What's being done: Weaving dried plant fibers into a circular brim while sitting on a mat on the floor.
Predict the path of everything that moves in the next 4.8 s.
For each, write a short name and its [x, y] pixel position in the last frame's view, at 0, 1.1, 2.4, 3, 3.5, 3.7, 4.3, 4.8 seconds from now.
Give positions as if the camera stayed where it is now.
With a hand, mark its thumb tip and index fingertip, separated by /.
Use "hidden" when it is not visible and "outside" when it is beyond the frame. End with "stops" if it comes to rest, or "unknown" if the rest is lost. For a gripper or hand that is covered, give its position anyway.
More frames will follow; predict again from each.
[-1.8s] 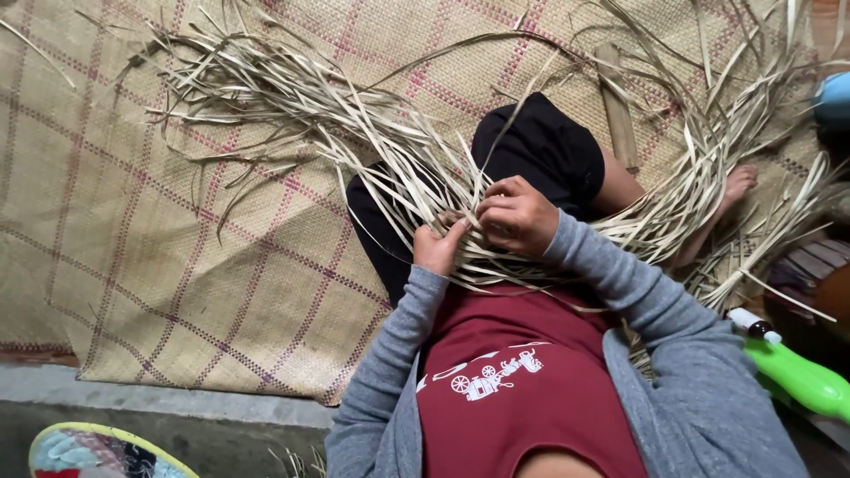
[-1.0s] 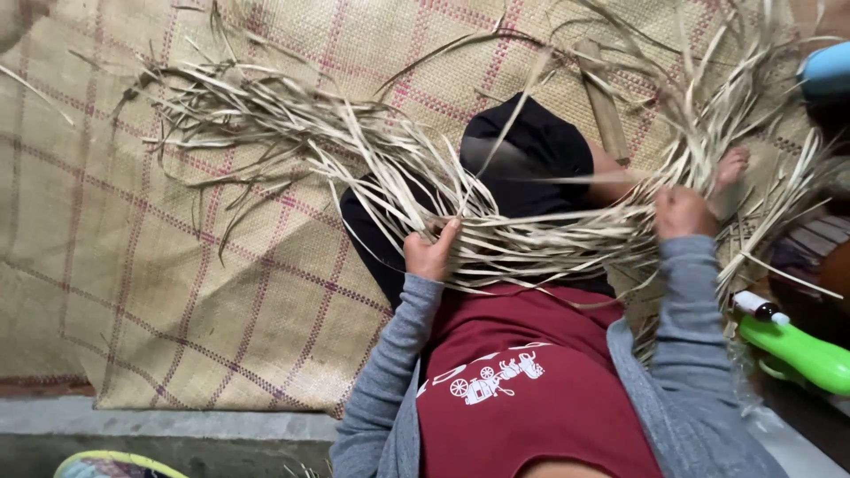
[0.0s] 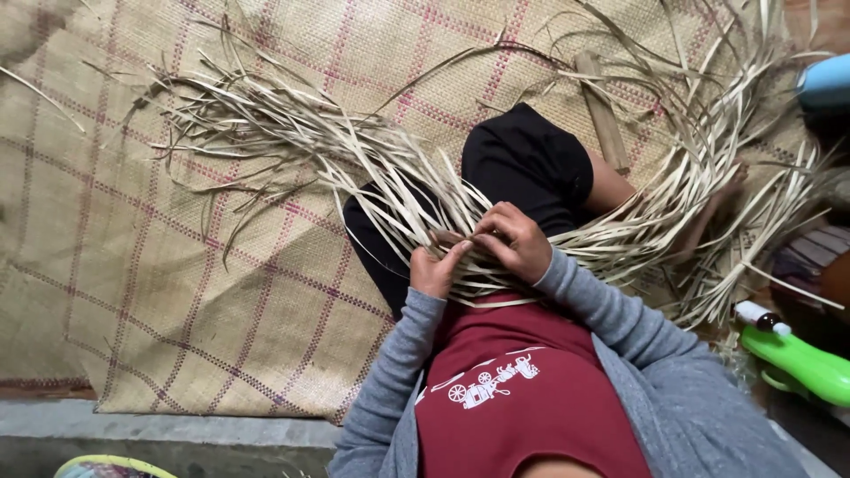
partly woven bunch of long dried fibers: [475, 255] [465, 269] [455, 263] [459, 267] [454, 272] [446, 275] [444, 267] [451, 260]
left hand: [474, 247]/[467, 239] [392, 171]/[375, 167] [388, 183]/[374, 185] [454, 236]/[436, 248] [362, 167]/[355, 155] [283, 118]/[249, 92] [216, 112]/[206, 105] [399, 279]/[396, 276]
right hand: [473, 237]/[474, 235] [464, 254]/[464, 251] [458, 249]/[452, 242] [451, 256]/[450, 250] [447, 258]/[445, 252] [448, 256]/[446, 248] [455, 246]/[448, 238] [439, 304]/[428, 266]

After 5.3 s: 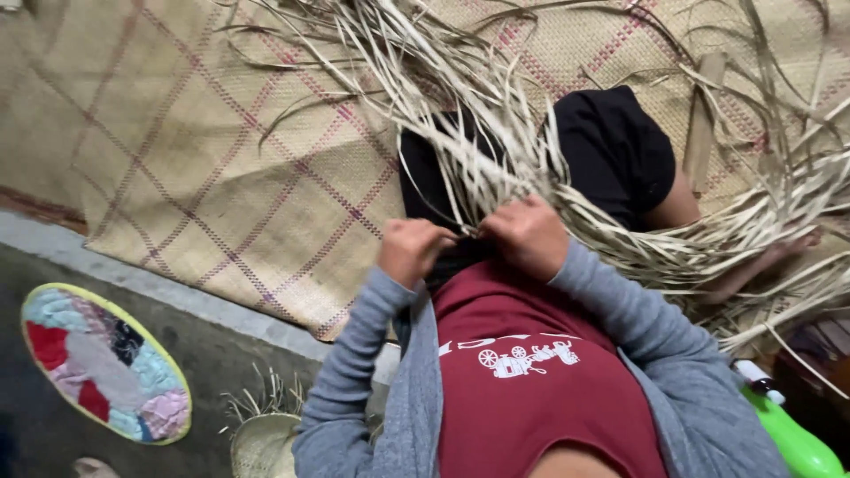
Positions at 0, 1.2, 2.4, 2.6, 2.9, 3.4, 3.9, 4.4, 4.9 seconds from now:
partly woven bunch of long dried fibers: [515, 206] [512, 190] [514, 207] [511, 206] [519, 204] [525, 205] [529, 196] [546, 199] [513, 224]
single long dried leaf strip: [591, 4] [591, 4] [591, 4] [591, 4] [591, 4] [591, 4] [591, 4] [591, 4] [636, 18]
left hand: [445, 239]/[445, 238] [429, 154]/[427, 160] [377, 67]/[377, 64] [376, 70]/[373, 65] [433, 148]/[426, 155] [478, 216]/[471, 210] [471, 202]/[472, 199] [519, 215]/[485, 227] [489, 245]/[483, 210]
right hand: [483, 229]/[493, 230] [467, 229]/[481, 229] [603, 159]/[622, 135] [599, 156]/[621, 132] [598, 153]/[622, 126] [596, 156]/[617, 130] [545, 219]/[562, 170] [547, 226]/[561, 190] [672, 74]/[669, 71]

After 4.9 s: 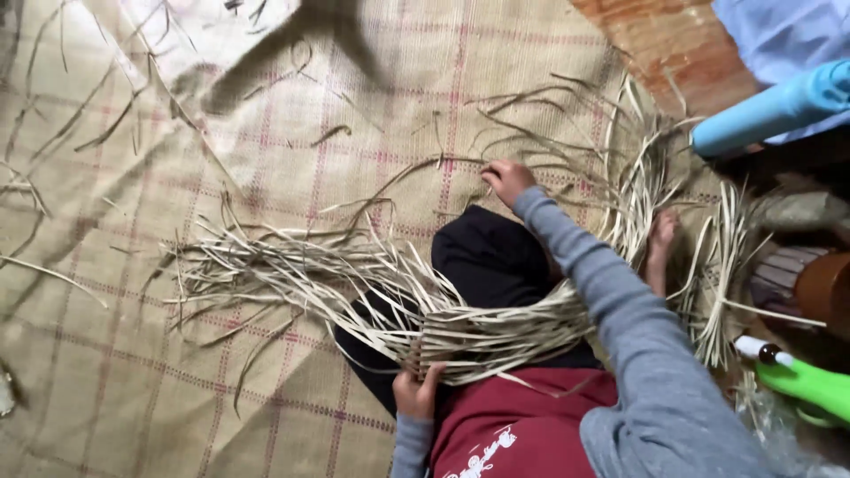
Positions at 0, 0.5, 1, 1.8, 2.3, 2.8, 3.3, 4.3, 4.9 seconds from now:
single long dried leaf strip: [445, 158] [446, 143] [428, 272] [461, 207] [470, 195] [425, 218] [414, 250] [444, 246] [459, 237]
left hand: [441, 366]/[421, 341] [365, 357]/[361, 352] [417, 287]/[418, 271] [355, 255]/[343, 245] [322, 252]/[311, 247] [246, 278]/[234, 278] [317, 269]/[312, 258] [404, 266]/[411, 266] [458, 264]/[461, 246]
right hand: [483, 174]/[483, 173] [468, 146]/[470, 141] [449, 293]/[451, 286] [543, 204]/[540, 201] [575, 180]/[582, 183] [568, 190]/[578, 191] [491, 226]/[493, 209] [427, 290]/[421, 291] [464, 253]/[461, 255]

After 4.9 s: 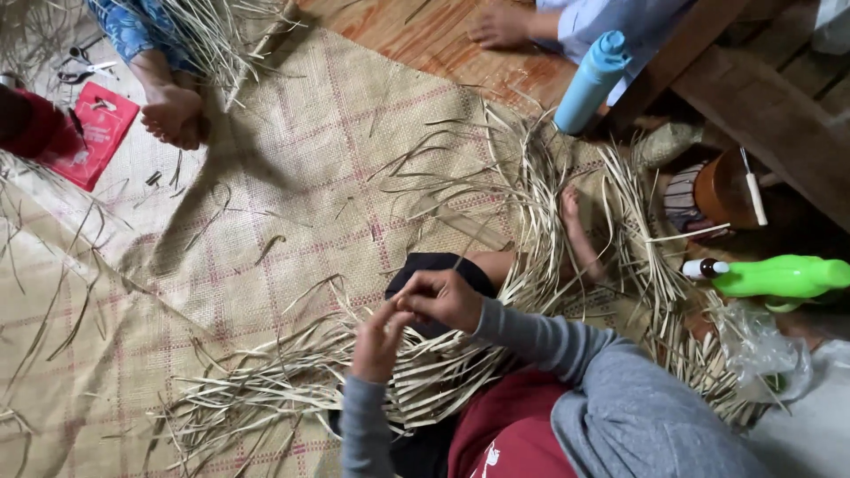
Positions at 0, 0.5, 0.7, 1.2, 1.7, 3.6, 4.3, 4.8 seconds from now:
single long dried leaf strip: [438, 285] [445, 289] [402, 290] [356, 337] [350, 346] hidden hidden [439, 300]
small tied bundle of dried strips: [647, 240] [647, 240] [647, 240] [647, 240] [647, 240] [647, 240] [683, 201] [494, 240]
left hand: [406, 311]/[407, 294] [437, 347]/[443, 348] [333, 374]/[350, 384] [220, 434]/[250, 439] [229, 430]/[253, 436] [388, 353]/[388, 348] unknown
right hand: [406, 300]/[403, 302] [451, 220]/[451, 222] [438, 244]/[439, 247] [429, 268]/[431, 270] [424, 282]/[426, 283] [635, 219]/[638, 215] [658, 206]/[675, 189] [487, 259]/[505, 254]

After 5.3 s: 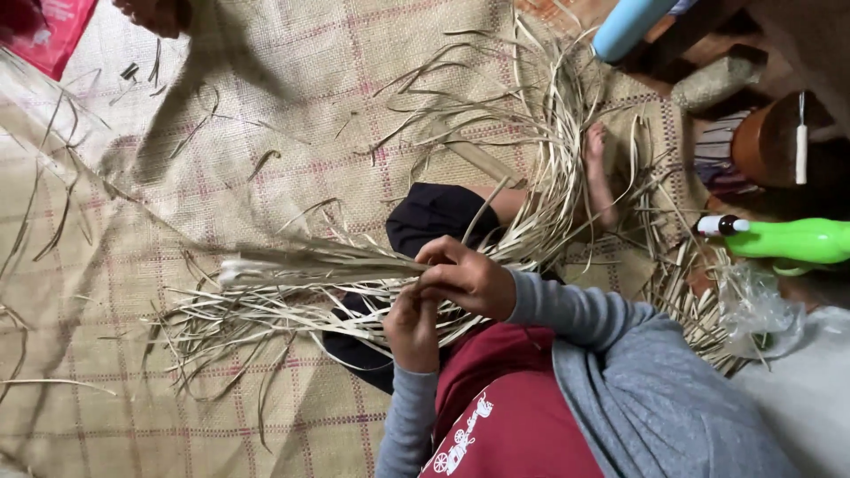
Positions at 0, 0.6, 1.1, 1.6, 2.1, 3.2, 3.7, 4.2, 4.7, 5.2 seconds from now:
small tied bundle of dried strips: [405, 270] [399, 291] [392, 280] [395, 289] [416, 288] [427, 297] [428, 298] [433, 301] stops
left hand: [429, 288]/[436, 296] [420, 289]/[417, 273] [385, 285]/[388, 266] [402, 286]/[403, 281] [433, 283]/[417, 272] [441, 295]/[434, 291] [444, 297]/[436, 291] [448, 298]/[441, 295] [454, 305]/[450, 302] [450, 306]/[451, 305]
right hand: [425, 292]/[421, 287] [422, 323]/[420, 318] [675, 220]/[663, 211] [438, 295]/[436, 294] [449, 284]/[451, 280] [458, 295]/[462, 291] [463, 296]/[470, 294] [465, 294]/[474, 288] [470, 304]/[471, 303] [464, 305]/[467, 305]

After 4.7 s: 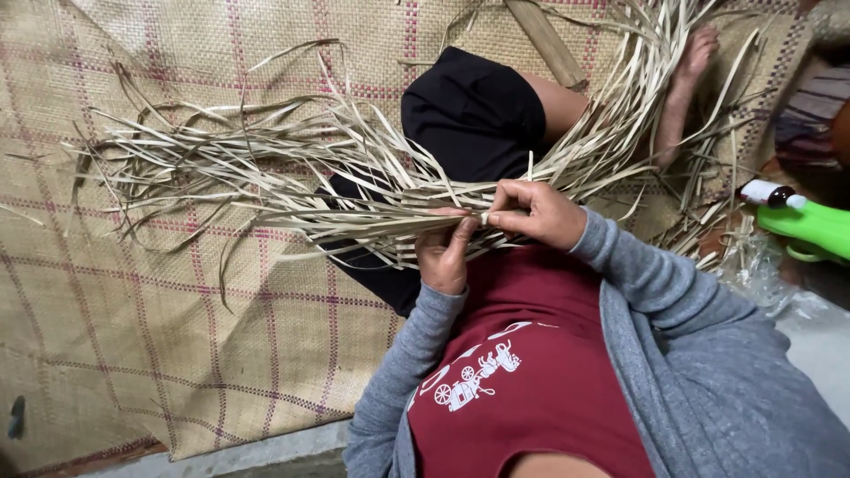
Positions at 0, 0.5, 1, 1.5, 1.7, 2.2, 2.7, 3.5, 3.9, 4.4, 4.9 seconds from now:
right hand: [494, 221]/[496, 220] [488, 222]/[491, 222] [493, 215]/[503, 201] [502, 209]/[511, 207] [503, 217]/[508, 215] [496, 213]/[507, 215] [494, 211]/[506, 213] [493, 209]/[503, 209] [491, 203]/[497, 204] [508, 210]/[498, 202] [495, 208]/[496, 192]

